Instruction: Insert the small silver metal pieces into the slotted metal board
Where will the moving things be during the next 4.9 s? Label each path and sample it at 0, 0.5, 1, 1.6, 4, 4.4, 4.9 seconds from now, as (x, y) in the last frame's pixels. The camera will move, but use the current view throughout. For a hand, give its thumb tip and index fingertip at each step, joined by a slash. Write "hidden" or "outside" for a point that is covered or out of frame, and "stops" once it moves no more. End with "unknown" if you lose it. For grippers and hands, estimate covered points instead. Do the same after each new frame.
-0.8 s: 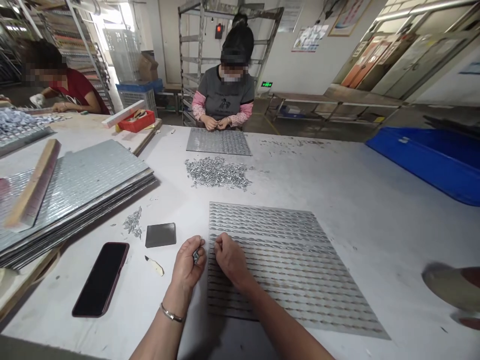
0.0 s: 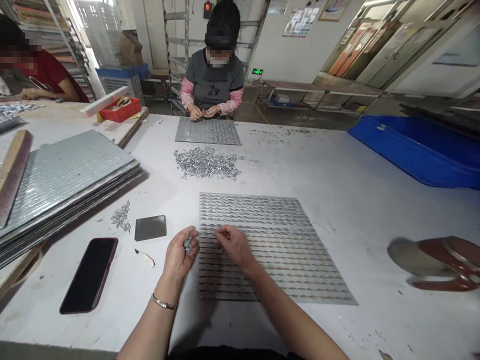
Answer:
handful of small silver metal pieces: (187, 244) (191, 245) (202, 254) (195, 246) (213, 276) (202, 252) (203, 253)
left hand: (192, 231)/(192, 229) (195, 231)/(195, 231) (200, 229)/(211, 237) (199, 235)/(200, 234) (217, 252)/(218, 256) (207, 234)/(205, 235) (209, 237)/(210, 233)
right hand: (217, 233)/(216, 234) (216, 231)/(217, 226) (208, 250)/(202, 251) (228, 238)/(226, 238) unknown

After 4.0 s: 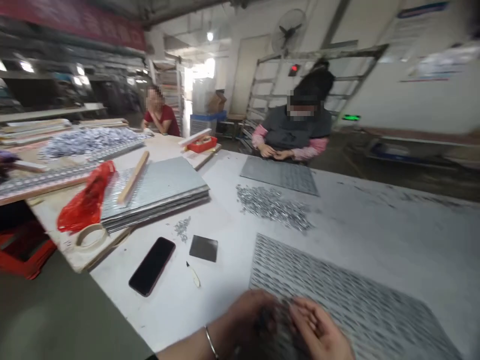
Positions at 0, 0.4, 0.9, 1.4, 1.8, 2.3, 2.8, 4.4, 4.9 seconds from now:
handful of small silver metal pieces: (264, 322) (256, 288) (256, 290) (262, 300) (269, 314) (270, 309) (266, 306) (271, 322) (273, 307)
left hand: (274, 298)/(274, 303) (265, 271)/(260, 271) (268, 275)/(266, 273) (278, 284)/(272, 286) (285, 298)/(276, 304) (285, 295)/(277, 301) (282, 291)/(280, 299) (287, 307)/(288, 311) (293, 309)/(284, 309)

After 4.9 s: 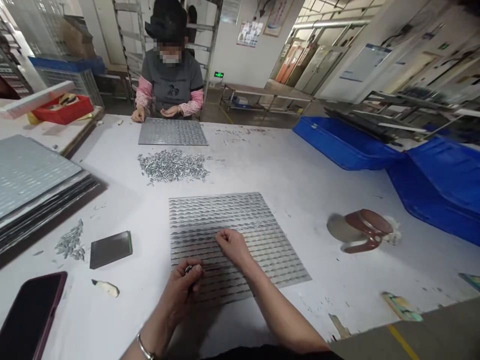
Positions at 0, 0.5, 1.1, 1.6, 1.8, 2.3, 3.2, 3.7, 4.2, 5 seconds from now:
handful of small silver metal pieces: (190, 274) (193, 284) (195, 282) (195, 283) (195, 282) (196, 284) (191, 279) (195, 282) (201, 285) (235, 274)
left hand: (202, 265)/(199, 266) (201, 264)/(198, 270) (202, 262)/(206, 267) (203, 262)/(199, 269) (202, 262)/(197, 270) (205, 269)/(203, 264) (197, 261)/(201, 254) (202, 262)/(202, 268) (203, 259)/(209, 266) (241, 264)/(245, 261)
right hand: (219, 235)/(219, 243) (216, 243)/(215, 244) (231, 238)/(228, 239) (223, 234)/(221, 237) (225, 233)/(224, 237) (224, 238)/(224, 239) (237, 232)/(232, 230) (229, 230)/(228, 234) (220, 264)/(217, 269) (258, 248)/(250, 244)

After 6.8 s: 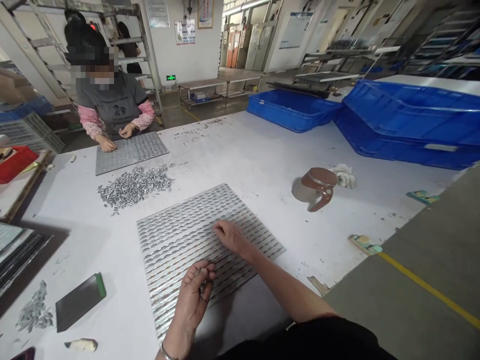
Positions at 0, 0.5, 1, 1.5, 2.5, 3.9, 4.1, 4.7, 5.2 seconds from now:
left hand: (208, 270)/(205, 264) (205, 268)/(202, 275) (199, 263)/(201, 278) (199, 262)/(204, 261) (206, 267)/(210, 263) (210, 272)/(212, 263) (211, 273)/(212, 265) (211, 273)/(209, 268) (209, 269)/(207, 273)
right hand: (217, 229)/(215, 232) (216, 246)/(216, 250) (207, 270)/(206, 276) (223, 238)/(222, 246) (223, 225)/(223, 224) (228, 221)/(227, 226) (228, 221)/(229, 227) (227, 246)/(226, 250) (230, 225)/(227, 225)

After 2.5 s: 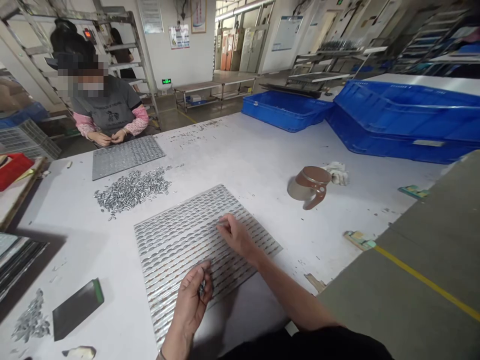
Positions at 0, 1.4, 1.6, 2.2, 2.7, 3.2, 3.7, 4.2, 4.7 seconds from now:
handful of small silver metal pieces: (202, 288) (202, 289) (204, 289) (204, 286) (206, 286) (200, 289) (188, 278) stops
left hand: (203, 268)/(208, 265) (207, 273)/(210, 265) (208, 275)/(209, 267) (208, 274)/(206, 269) (206, 270)/(204, 275) (204, 270)/(207, 272) (200, 268)/(200, 272) (200, 268)/(199, 271) unknown
right hand: (219, 226)/(219, 225) (225, 221)/(224, 227) (225, 221)/(226, 227) (223, 246)/(223, 251) (227, 225)/(224, 226) (226, 234)/(226, 236) (205, 271)/(204, 269) (203, 269)/(200, 268) (202, 270)/(200, 269)

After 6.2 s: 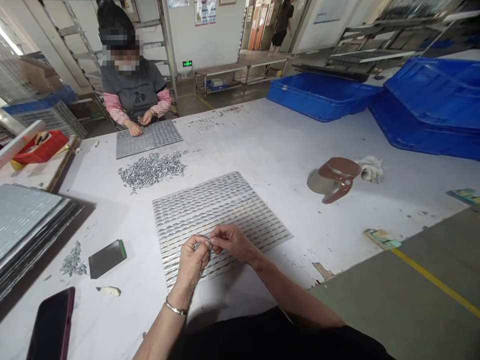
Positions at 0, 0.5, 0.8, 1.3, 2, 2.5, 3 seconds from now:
handful of small silver metal pieces: (196, 246) (195, 245) (194, 245) (202, 250) (207, 255) stops
right hand: (210, 241)/(211, 243) (209, 241)/(208, 243) (208, 240)/(208, 243) (221, 228)/(219, 228) (237, 206)/(234, 208) stops

